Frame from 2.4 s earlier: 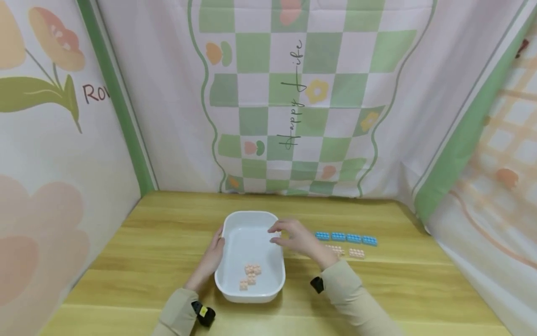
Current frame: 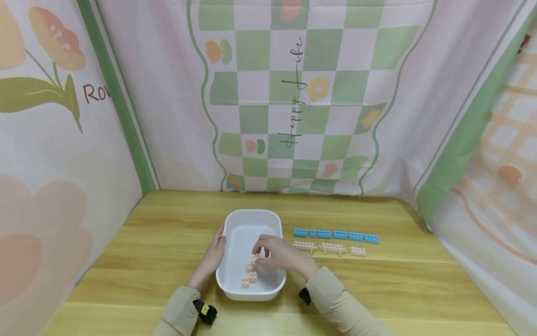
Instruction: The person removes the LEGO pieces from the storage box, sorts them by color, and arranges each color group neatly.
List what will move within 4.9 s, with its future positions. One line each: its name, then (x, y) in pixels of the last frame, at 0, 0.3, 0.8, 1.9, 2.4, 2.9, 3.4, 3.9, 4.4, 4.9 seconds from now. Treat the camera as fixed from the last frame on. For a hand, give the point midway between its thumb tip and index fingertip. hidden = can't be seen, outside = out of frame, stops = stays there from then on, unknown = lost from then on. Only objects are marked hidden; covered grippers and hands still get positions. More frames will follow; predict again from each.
small pink square LEGO brick: (255, 258) (262, 247) (296, 232) (366, 244) (372, 249) (374, 252) stops
right hand: (266, 259) (271, 249) (305, 234) (377, 245) (383, 249) (385, 253) (383, 252) (380, 244) (344, 227) (292, 232)

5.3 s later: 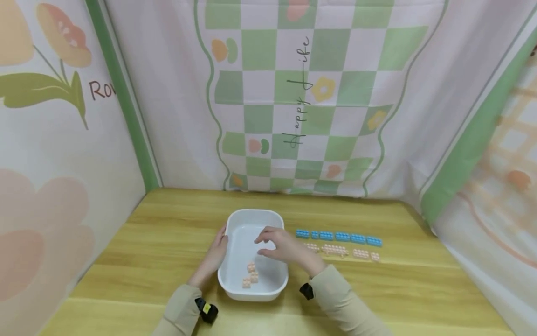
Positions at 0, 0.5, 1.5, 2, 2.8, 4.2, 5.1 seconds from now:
small pink square LEGO brick: (252, 268) (252, 268) (252, 269) (249, 262) (278, 237) (360, 242) (381, 251)
right hand: (268, 248) (260, 259) (263, 268) (260, 264) (287, 238) (372, 244) (393, 253)

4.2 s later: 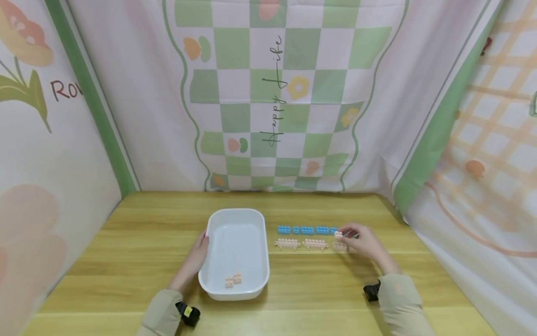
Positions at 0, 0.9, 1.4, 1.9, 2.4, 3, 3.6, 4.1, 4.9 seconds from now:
small pink square LEGO brick: (338, 234) (359, 242) (362, 245) stops
right hand: (350, 236) (370, 243) (373, 246) (374, 249) (374, 249) (374, 246) (351, 224) (299, 228) (255, 249)

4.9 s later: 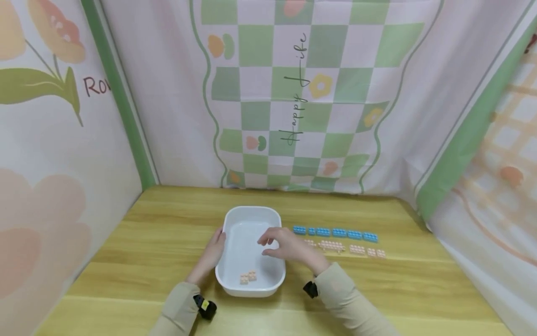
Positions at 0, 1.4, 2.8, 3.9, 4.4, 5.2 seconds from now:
small pink square LEGO brick: (252, 275) (252, 274) (278, 237) (343, 231) (366, 236) (393, 247)
right hand: (272, 249) (264, 276) (288, 237) (355, 232) (377, 236) (406, 249)

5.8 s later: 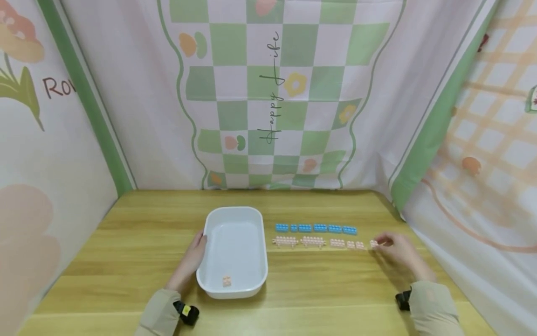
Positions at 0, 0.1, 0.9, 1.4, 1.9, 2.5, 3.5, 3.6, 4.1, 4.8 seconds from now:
right hand: (385, 245) (384, 245) (382, 248) (381, 249) (380, 247) (377, 235) (300, 217) (292, 219) (250, 245) (236, 271)

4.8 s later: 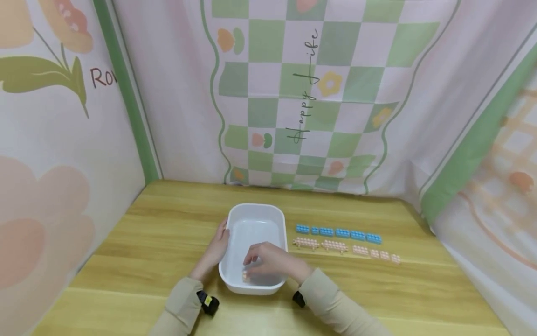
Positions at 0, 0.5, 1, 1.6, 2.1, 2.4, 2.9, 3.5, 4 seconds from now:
small pink square LEGO brick: (246, 276) (246, 276) (247, 274) (247, 263) (272, 237) (291, 231) (323, 229) (359, 235) (382, 243)
right hand: (257, 270) (256, 276) (257, 276) (257, 264) (281, 239) (302, 232) (335, 231) (372, 237) (395, 244)

